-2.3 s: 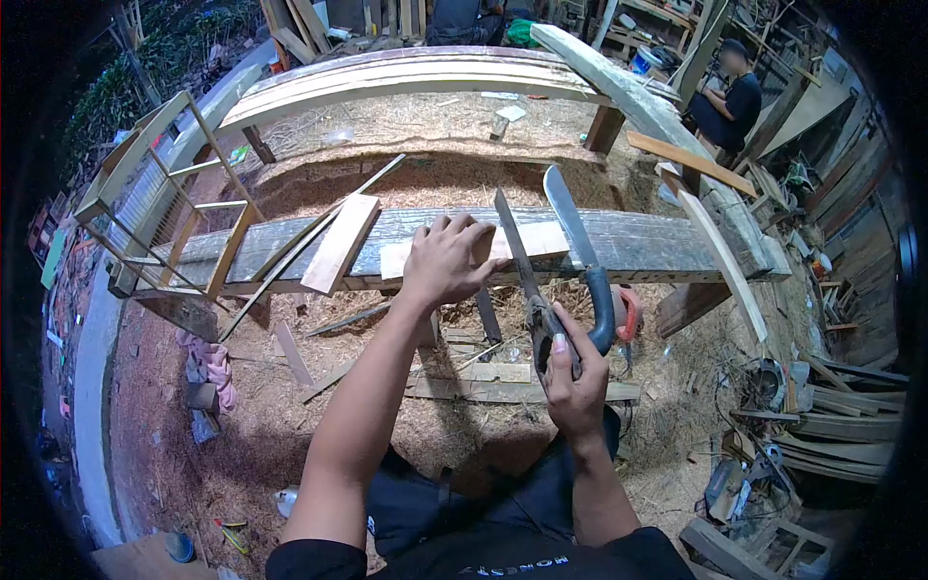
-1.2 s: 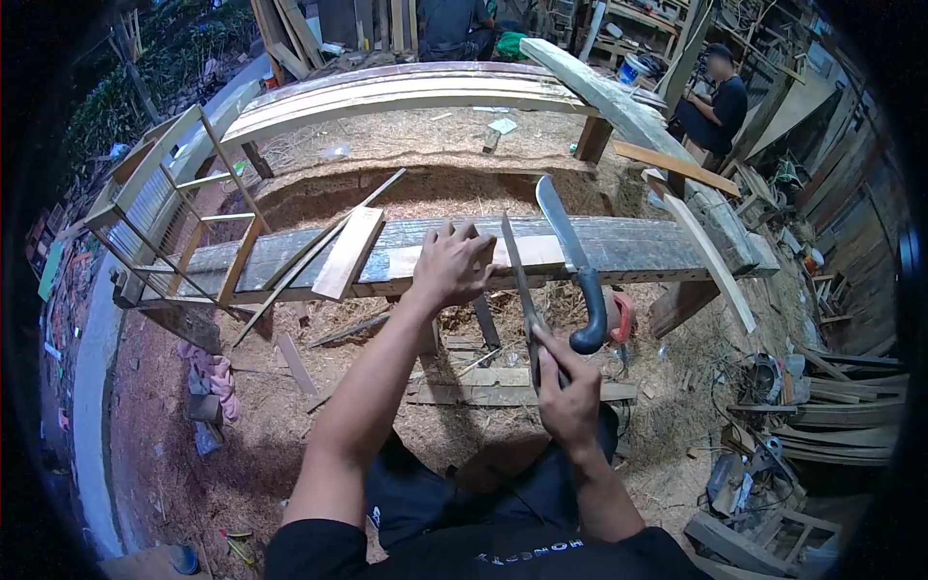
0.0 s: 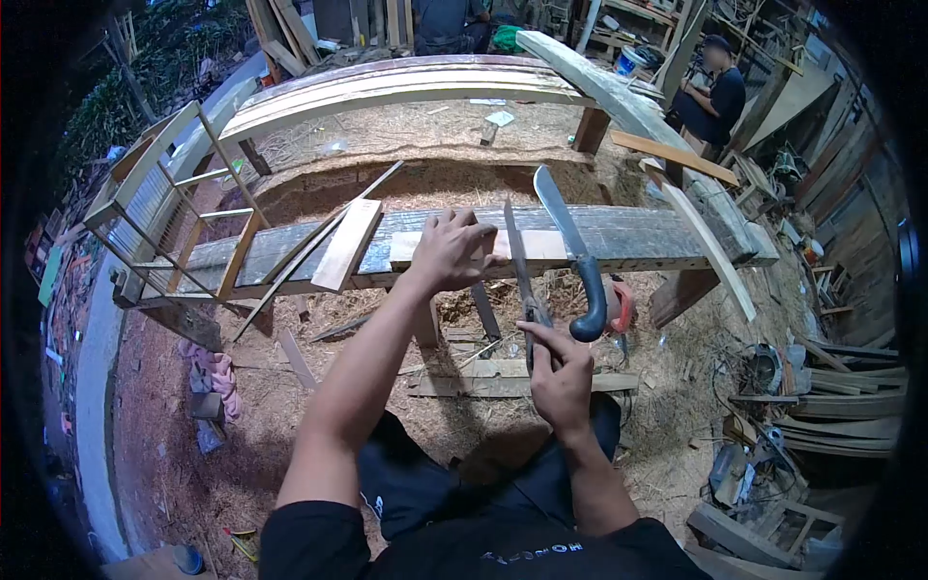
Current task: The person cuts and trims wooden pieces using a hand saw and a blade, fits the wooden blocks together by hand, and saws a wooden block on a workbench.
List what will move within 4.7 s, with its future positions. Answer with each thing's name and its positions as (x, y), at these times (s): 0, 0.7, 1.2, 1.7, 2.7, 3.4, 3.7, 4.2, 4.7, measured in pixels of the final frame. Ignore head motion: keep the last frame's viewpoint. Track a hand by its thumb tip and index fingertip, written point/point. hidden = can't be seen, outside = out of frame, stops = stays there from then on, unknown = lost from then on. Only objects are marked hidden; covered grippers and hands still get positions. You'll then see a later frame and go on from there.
short wooden block with a saw cut: (496, 245) (492, 240) (474, 242) (431, 290) (410, 353) (427, 354) (438, 340) (447, 339) (455, 347)
hand saw with dark handle: (525, 284) (537, 266) (538, 271) (540, 222) (495, 228) (503, 230) stops
left hand: (492, 262)/(489, 231) (493, 259)/(473, 220) (474, 259)/(461, 226) (420, 297)/(417, 278) (400, 354)/(397, 343) (415, 357)/(412, 342) (415, 334)/(394, 327) (368, 309)/(375, 335) (395, 326)/(388, 334)
right hand: (539, 339)/(524, 319) (569, 295)/(579, 263) (579, 311)/(576, 294) (573, 280)/(575, 249) (518, 269)/(512, 250) (496, 318)/(495, 308) (512, 297)/(501, 315) (530, 293)/(522, 320) (547, 313)/(526, 326)

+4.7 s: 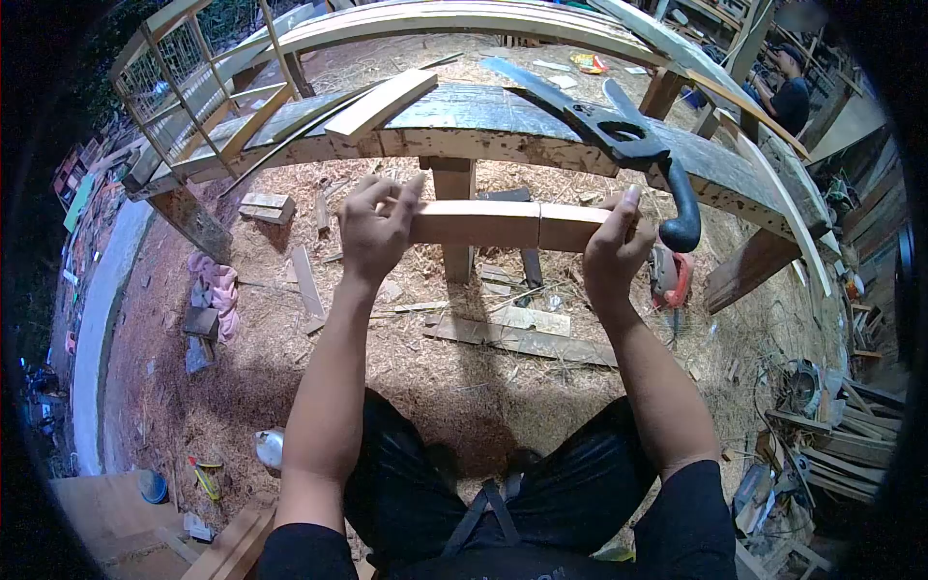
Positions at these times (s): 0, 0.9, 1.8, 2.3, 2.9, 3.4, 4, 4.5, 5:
short wooden block with a saw cut: (500, 223) (493, 229) (484, 207) (479, 178) (480, 214) (477, 205) (470, 219) (481, 187) (471, 231)
machete with curved black handle: (658, 149) (653, 151) (785, 161) (655, 223) (500, 198) (505, 198) (507, 210) (492, 228) (507, 221)
left hand: (423, 181)/(411, 201) (459, 243)/(430, 221) (450, 223)/(425, 217) (444, 194)/(445, 229) (449, 216)/(460, 195) (444, 216)/(457, 196) (441, 218)/(450, 190) (438, 222)/(450, 200) (445, 233)/(456, 211)
right hand: (631, 192)/(598, 217) (682, 173)/(689, 189) (751, 204)/(747, 206) (646, 228)/(622, 242) (541, 255)/(581, 258) (541, 245)/(581, 256) (545, 256)/(580, 257) (540, 271)/(577, 273) (548, 262)/(587, 272)

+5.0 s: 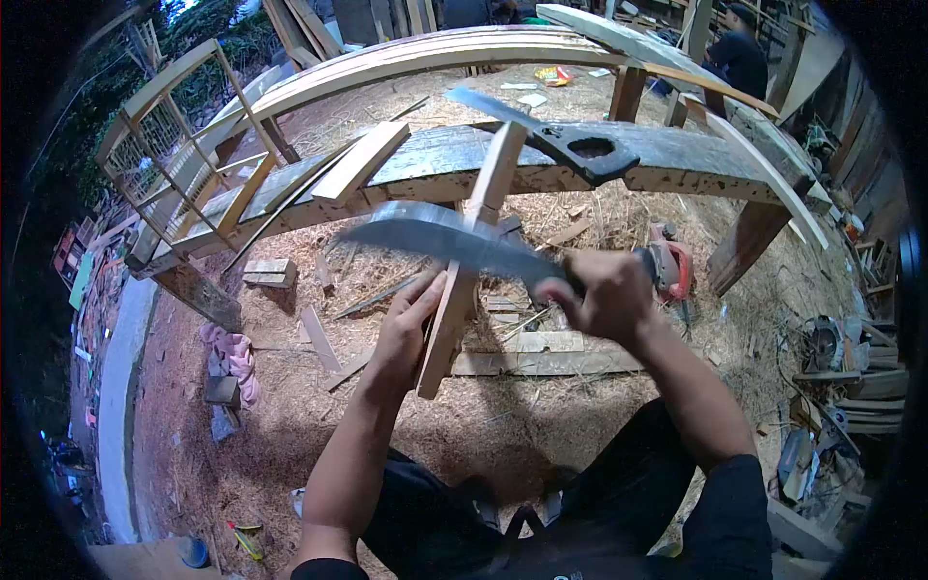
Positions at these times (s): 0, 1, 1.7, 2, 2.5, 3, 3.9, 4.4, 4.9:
short wooden block with a saw cut: (464, 271) (456, 251) (506, 274) (509, 272) (503, 263) (495, 227) (482, 265) (487, 258) (480, 256)
machete with curved black handle: (496, 255) (560, 168) (631, 209) (630, 217) (660, 187) (499, 257) (509, 252) (548, 206) (547, 197)
left hand: (440, 278)/(448, 254) (431, 280)/(449, 250) (484, 309)/(466, 263) (486, 307)/(469, 281) (482, 299)/(493, 276) (472, 294)/(481, 264) (468, 296)/(468, 252) (468, 305)/(471, 264) (463, 299)/(462, 251)
right hand: (540, 288)/(581, 288) (579, 217)/(597, 250) (585, 215)/(583, 243) (612, 215)/(585, 250) (649, 218)/(622, 206) (551, 296)/(527, 257) (562, 288)/(539, 252) (593, 256)/(580, 216) (590, 248)/(574, 209)

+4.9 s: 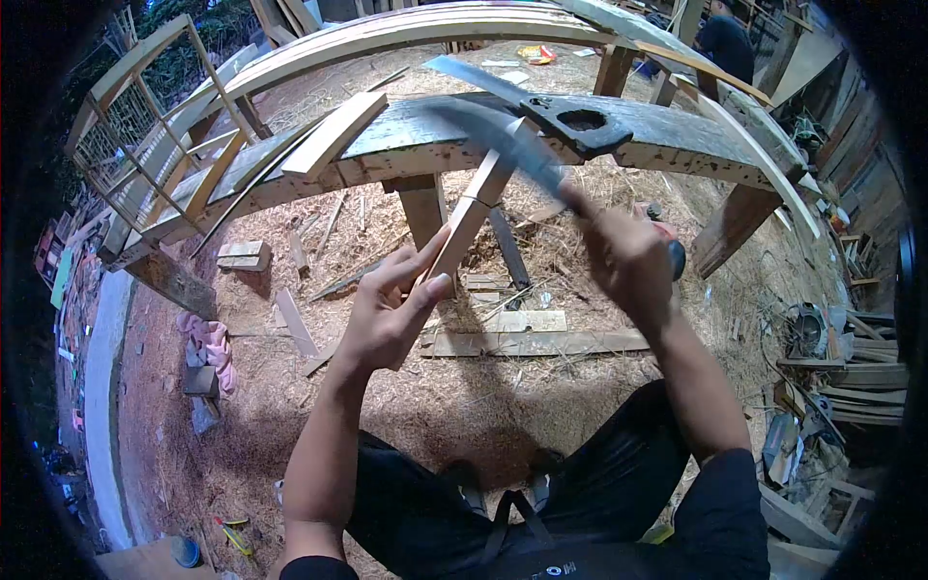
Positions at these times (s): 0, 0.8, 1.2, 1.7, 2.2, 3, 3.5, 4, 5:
short wooden block with a saw cut: (463, 232) (453, 239) (444, 233) (443, 221) (452, 217) (422, 217) (403, 219) (395, 218) (409, 205)
machete with curved black handle: (538, 168) (618, 135) (704, 154) (663, 111) (659, 128) stops
left hand: (445, 279)/(443, 227) (436, 294)/(438, 244) (399, 245)/(425, 224) (397, 249)/(433, 242) (407, 240)/(430, 231) (380, 236)/(404, 252) (378, 253)/(415, 271) (360, 261)/(415, 283) (420, 262)/(395, 212)
right hand: (583, 224)/(567, 182) (631, 188)/(634, 153) (694, 138)/(694, 136) (667, 130)/(664, 112) (675, 144)/(660, 121) (603, 175)/(574, 121) (596, 168)/(576, 126) (592, 168)/(575, 128) (585, 162)/(593, 145)

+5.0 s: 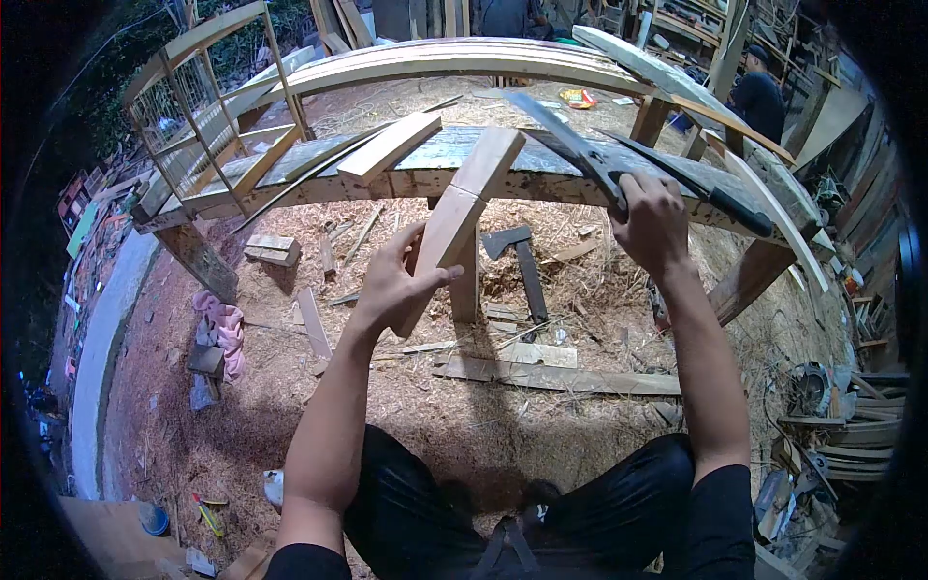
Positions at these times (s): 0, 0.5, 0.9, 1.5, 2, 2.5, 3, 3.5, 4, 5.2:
short wooden block with a saw cut: (454, 222) (515, 178) (517, 163) (517, 160) (536, 158) (535, 152) stops
hand saw with dark handle: (584, 151) (660, 180) (589, 222) (574, 229) (581, 214) (578, 199) (578, 188) (578, 178) (580, 182) (571, 178)
left hand: (458, 274)/(438, 227) (481, 210)/(493, 155) (480, 196)/(493, 146) (512, 183)/(497, 142) (531, 174)/(527, 144) (538, 169)/(529, 138) (539, 167)/(530, 139) (530, 163)/(528, 139) (528, 163)/(526, 141) (533, 128)/(522, 136)
right hand: (615, 204)/(624, 189) (697, 244)/(677, 277) (638, 274)/(621, 317) (612, 283)/(602, 319) (623, 262)/(619, 247) (614, 249)/(605, 221) (616, 231)/(603, 204) (609, 195)/(599, 177) (610, 225)/(594, 195) (592, 200)/(574, 182)

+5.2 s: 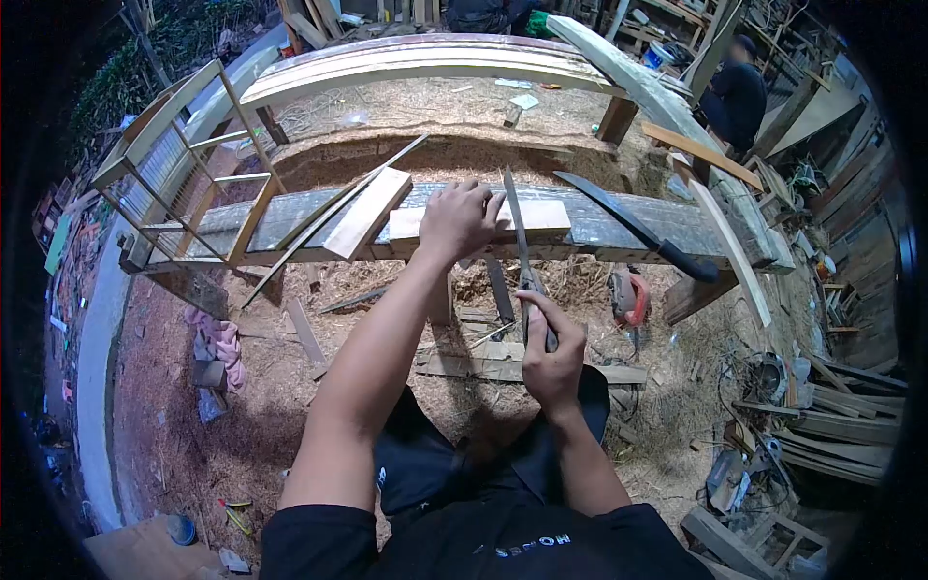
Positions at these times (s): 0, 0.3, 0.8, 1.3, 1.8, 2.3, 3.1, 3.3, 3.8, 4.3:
hand saw with dark handle: (525, 270) (530, 266) (530, 261) (533, 271) (534, 280) (536, 287) (527, 262) (542, 292) (533, 252) (541, 266)
left hand: (497, 200)/(487, 200) (493, 195)/(487, 199) (495, 195)/(489, 196) (496, 184)/(489, 192) (490, 186)/(484, 196) (481, 188)/(474, 199) (485, 193)/(479, 199) (483, 192)/(476, 196) (484, 190)/(477, 195) (481, 185)/(478, 189)
right hand: (537, 309)/(525, 290) (543, 311)/(532, 287) (544, 297)/(535, 272) (538, 316)/(526, 302) (560, 326)/(551, 327) (556, 318)/(554, 356) (547, 280)/(549, 313) (564, 309)/(562, 347) (554, 274)/(560, 305) (563, 285)/(563, 317)

